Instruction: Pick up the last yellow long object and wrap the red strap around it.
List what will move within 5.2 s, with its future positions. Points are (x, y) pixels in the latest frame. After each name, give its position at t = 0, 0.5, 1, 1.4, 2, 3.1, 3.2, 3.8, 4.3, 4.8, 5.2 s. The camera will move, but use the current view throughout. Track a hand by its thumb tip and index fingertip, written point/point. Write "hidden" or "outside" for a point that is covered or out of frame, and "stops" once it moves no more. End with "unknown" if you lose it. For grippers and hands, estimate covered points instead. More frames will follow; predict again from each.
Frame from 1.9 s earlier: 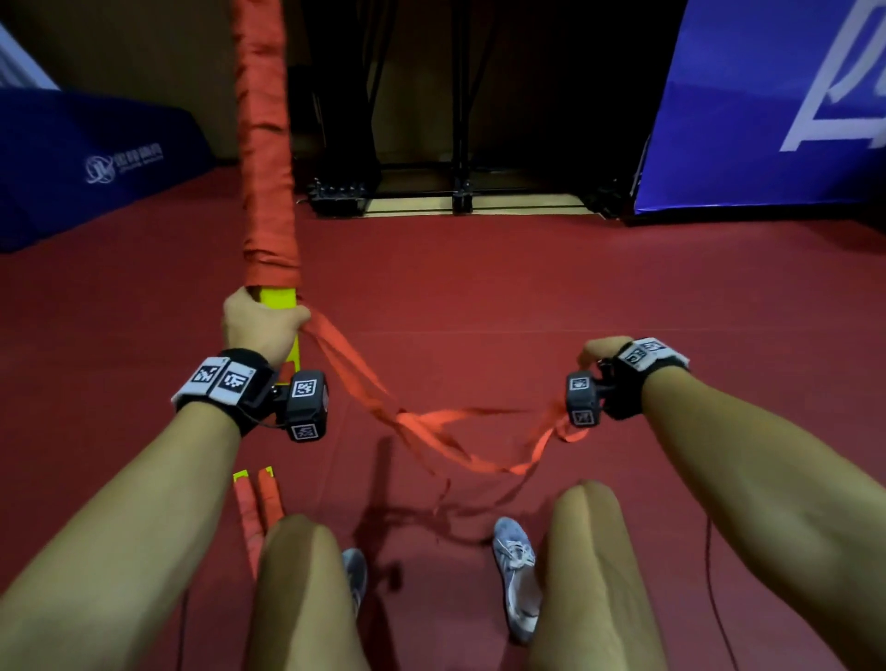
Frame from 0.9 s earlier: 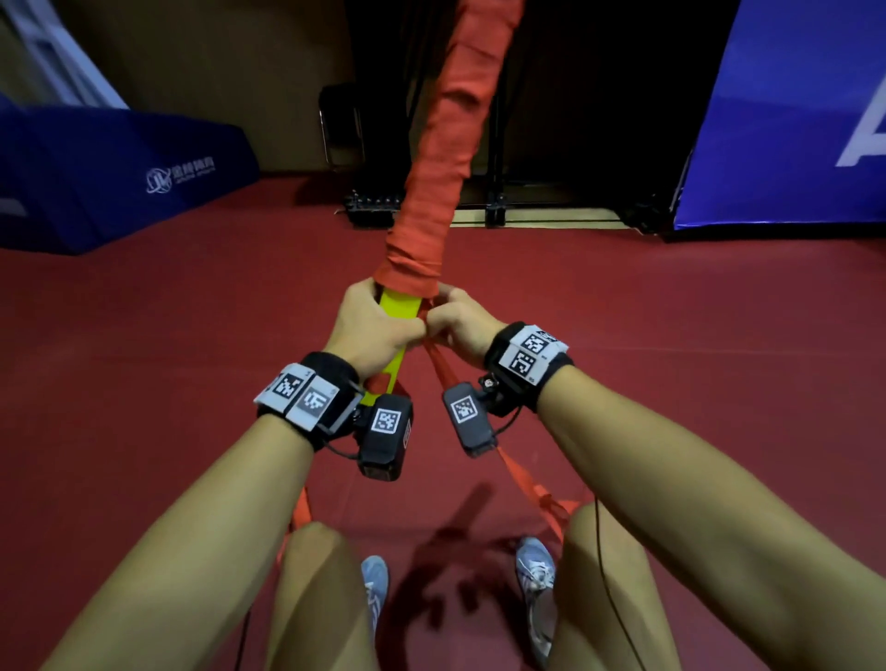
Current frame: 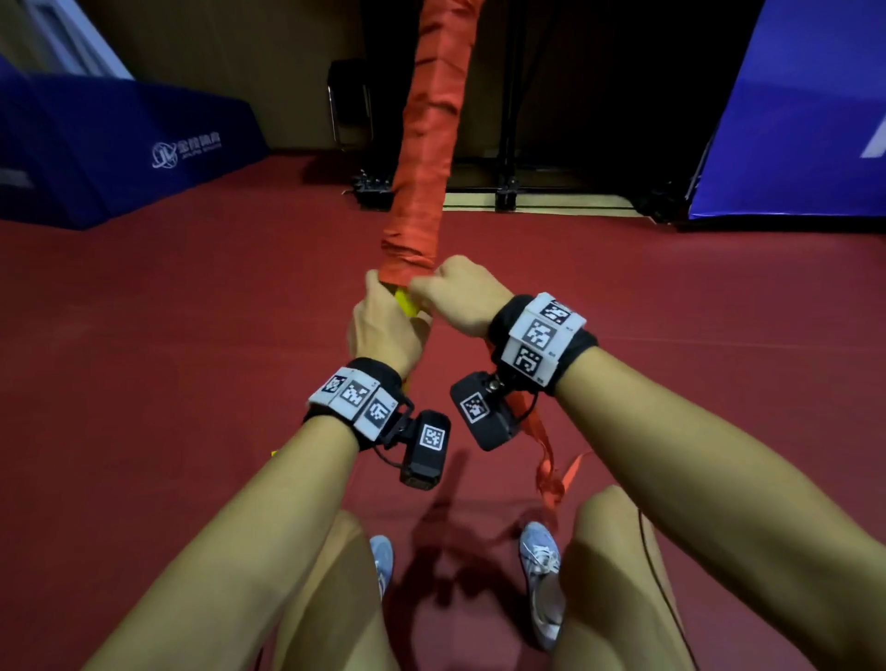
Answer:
long yellow slat bundle wrapped in red: (422, 173) (438, 196) (470, 203) (488, 183) (469, 210) (416, 218) (420, 217) (445, 215) (408, 219) (441, 213) (446, 223)
red strap: (526, 412) (502, 369) (493, 357) (491, 376) (497, 360) (479, 368) (487, 363) (481, 377) (482, 370) (485, 371) (492, 372)
left hand: (421, 308)/(393, 283) (452, 360)/(440, 337) (426, 350)/(409, 342) (430, 329)/(407, 300) (456, 364)/(435, 350) (431, 354)/(430, 346) (425, 351)/(418, 349) (428, 364)/(422, 357) (414, 353)/(411, 357) (433, 341)/(414, 325) (432, 359)/(425, 358)
right hand: (405, 287)/(433, 309) (405, 297)/(433, 308) (406, 317)/(443, 315) (414, 282)/(436, 307) (421, 286)/(456, 296) (394, 299)/(428, 324) (392, 301)/(433, 327) (404, 332)/(415, 325) (387, 331)/(420, 333) (404, 293)/(425, 314) (411, 313)/(452, 322)

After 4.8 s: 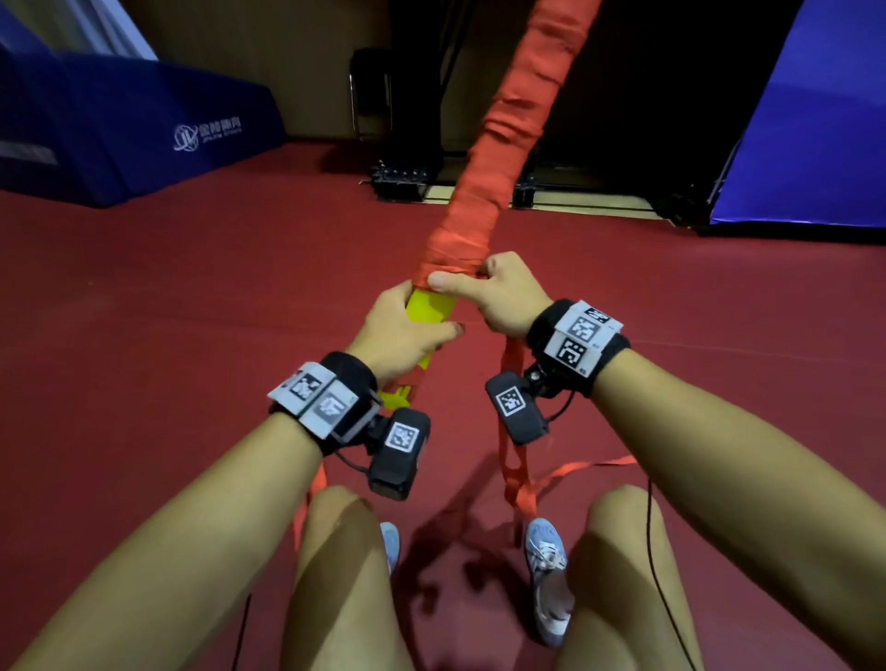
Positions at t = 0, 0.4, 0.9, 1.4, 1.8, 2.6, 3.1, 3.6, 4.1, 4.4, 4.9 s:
long yellow slat bundle wrapped in red: (478, 201) (482, 211) (491, 189) (494, 213) (513, 186) (508, 207) (513, 188) (499, 215) (475, 211) (481, 210) (469, 211)
red strap: (514, 360) (518, 362) (526, 420) (512, 372) (521, 358) (523, 358) (513, 374) (519, 377) (518, 378) (497, 365) (519, 362)
left hand: (461, 328)/(443, 312) (459, 346)/(452, 345) (458, 336)/(422, 317) (462, 366)/(465, 357) (450, 324)/(435, 305) (477, 345)/(467, 346) (466, 328)/(437, 314) (472, 367)/(457, 361) (454, 340)/(440, 341) (472, 343)/(451, 331) (444, 349)/(436, 342)
right hand: (436, 279)/(457, 301) (441, 299)/(481, 311) (406, 287)/(450, 315) (444, 317)/(479, 317) (435, 302)/(478, 306) (442, 306)/(479, 312) (432, 291)/(472, 314) (443, 328)/(478, 329) (425, 324)/(453, 333) (426, 291)/(460, 308) (416, 299)/(462, 322)

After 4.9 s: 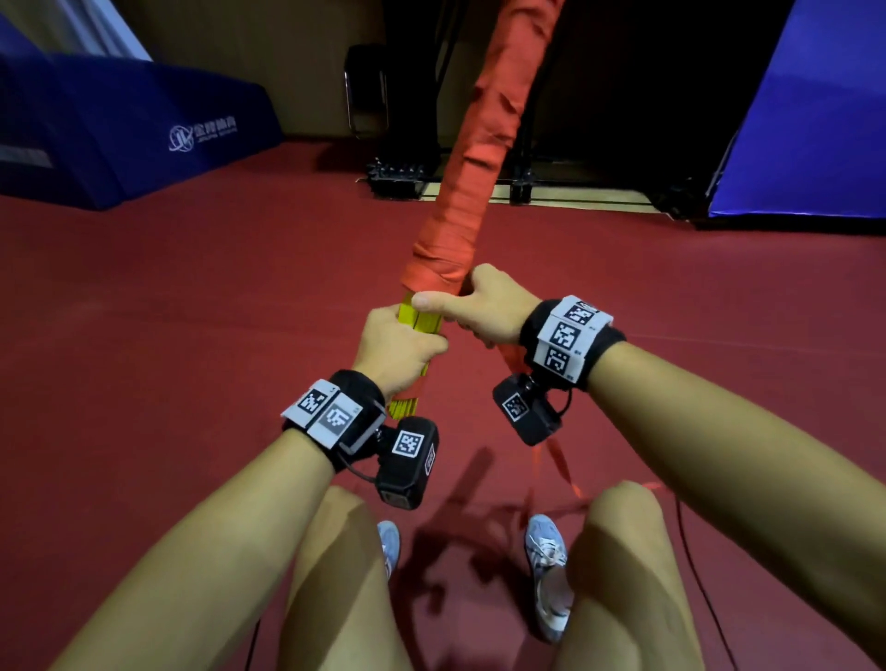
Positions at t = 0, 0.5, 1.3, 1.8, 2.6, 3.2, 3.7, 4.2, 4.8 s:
long yellow slat bundle wrapped in red: (460, 208) (462, 212) (414, 222) (481, 212) (494, 197) (471, 248) (460, 286) (450, 334) (448, 365)
red strap: (512, 360) (498, 374) (506, 373) (491, 373) (477, 384) (492, 392) (493, 388) (477, 413) (467, 419)
left hand: (437, 348)/(428, 341) (453, 341)/(432, 331) (434, 341)/(427, 354) (458, 366)/(456, 359) (437, 351)/(413, 326) (461, 382)/(458, 390) (453, 375)/(443, 379) (450, 396)/(438, 395) (458, 410)/(459, 410)
right hand: (407, 298)/(455, 320) (426, 300)/(458, 317) (411, 327)/(442, 339) (420, 315)/(456, 330) (398, 302)/(435, 329) (422, 346)/(450, 359) (421, 345)/(445, 355) (425, 373)/(446, 394) (440, 391)/(453, 401)

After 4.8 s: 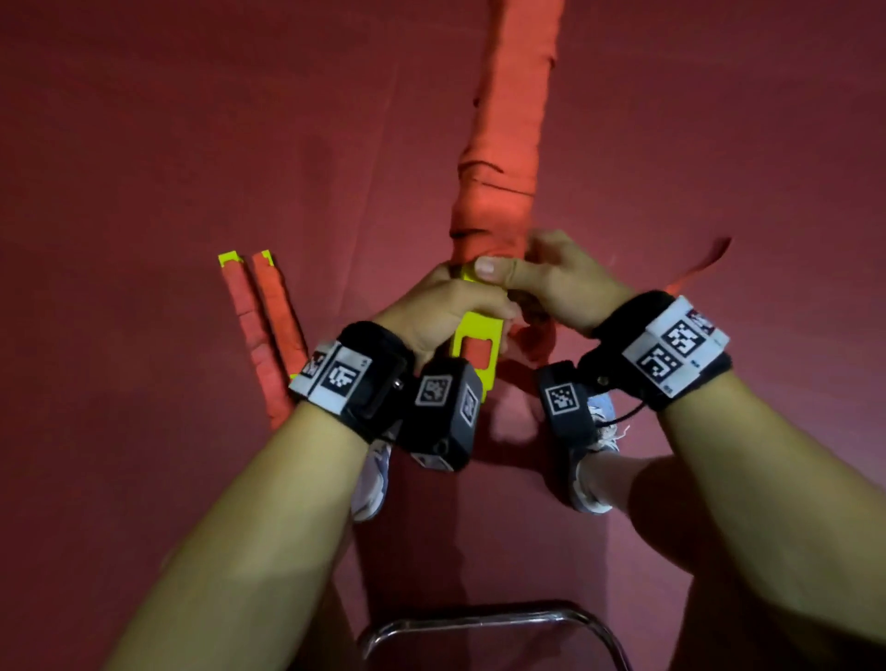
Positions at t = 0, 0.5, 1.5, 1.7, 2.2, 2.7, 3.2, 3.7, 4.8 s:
long yellow slat bundle wrapped in red: (497, 194) (499, 185) (473, 168) (435, 159) (405, 142) (378, 101) (376, 104) (478, 92) hidden
red strap: (534, 332) (589, 319) (542, 271) (529, 262) (529, 240) (560, 251) (588, 216) (555, 236) hidden
left hand: (515, 314)/(517, 315) (512, 269)/(494, 257) (484, 261)/(467, 247) (458, 254)/(446, 241) (432, 238)/(420, 223) (430, 234)/(420, 225) (429, 231)/(419, 217) (515, 256)/(492, 227) unknown
right hand: (473, 261)/(502, 286) (508, 254)/(542, 281) (530, 216)/(524, 258) (531, 264)/(521, 236) (551, 206)/(565, 224) (632, 210)/(657, 204) (751, 217)/(731, 202) (565, 284)/(579, 258) unknown

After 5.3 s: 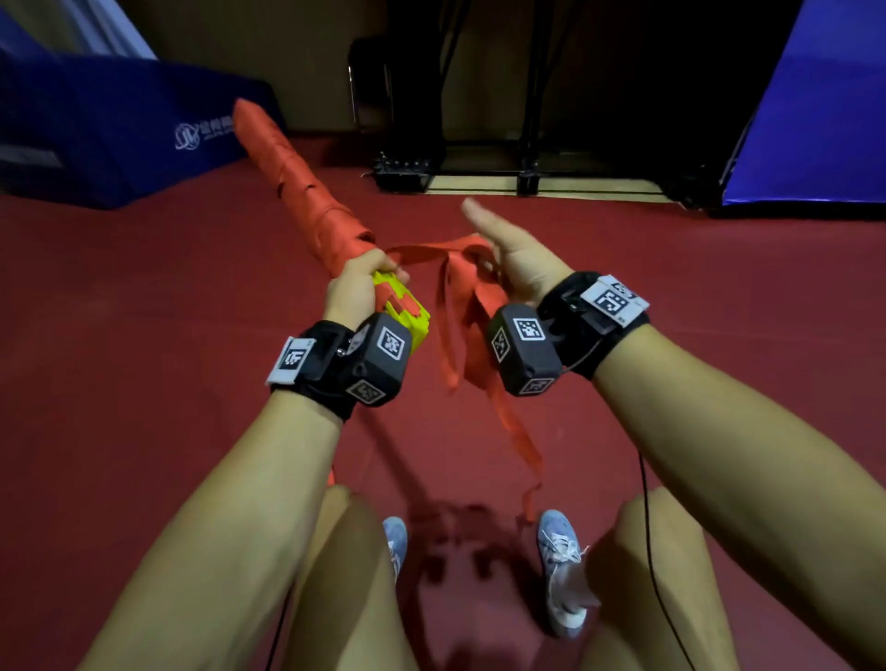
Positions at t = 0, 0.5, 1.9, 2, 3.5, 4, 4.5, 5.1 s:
long yellow slat bundle wrapped in red: (325, 221) (291, 173) (308, 144) (312, 142) (404, 112) (418, 104) (440, 126) (442, 127)
red strap: (468, 284) (498, 298) (469, 244) (434, 284) (550, 343) (526, 373) (509, 281) (523, 400)
left hand: (393, 270)/(399, 274) (369, 253)/(366, 260) (368, 259)/(364, 256) (367, 263)/(365, 260) (433, 262)/(419, 238) unknown
right hand: (440, 231)/(438, 262) (478, 255)/(479, 294) (508, 180)/(510, 216) (487, 222)/(510, 231) (429, 244)/(445, 252) (379, 202)/(416, 232) (404, 245)/(449, 243) (392, 220)/(444, 248)

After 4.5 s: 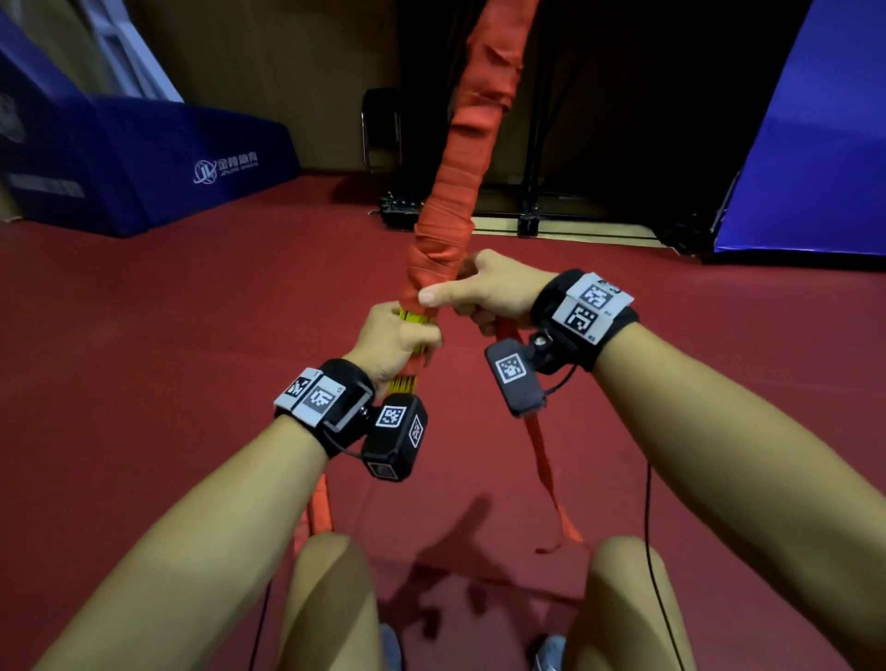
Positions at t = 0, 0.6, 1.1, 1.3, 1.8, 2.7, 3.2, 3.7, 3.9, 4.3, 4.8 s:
long yellow slat bundle wrapped in red: (451, 201) (453, 199) (437, 220) (430, 219) (495, 207) (458, 226) (432, 222) (447, 201) (456, 213) (448, 221) (421, 213)
red strap: (509, 335) (520, 444) (494, 374) (501, 367) (495, 382) (506, 376) (511, 381) (478, 406) (486, 391) (505, 386) (489, 369)
left hand: (443, 343)/(431, 338) (451, 323)/(422, 311) (456, 363)/(459, 351) (449, 359)/(441, 353) (456, 354)/(428, 332) (432, 370)/(442, 359) (419, 356)/(407, 350) (431, 340)/(412, 333) (446, 346)/(419, 331) (440, 372)/(440, 371) (429, 331)/(421, 322)
right hand: (417, 301)/(456, 300) (406, 277)/(451, 302) (424, 316)/(451, 322) (418, 316)/(455, 321) (416, 308)/(461, 319) (419, 334)/(457, 344) (444, 312)/(442, 329) (377, 310)/(423, 336) (400, 305)/(423, 327) (420, 328)/(437, 331) (402, 305)/(433, 322)

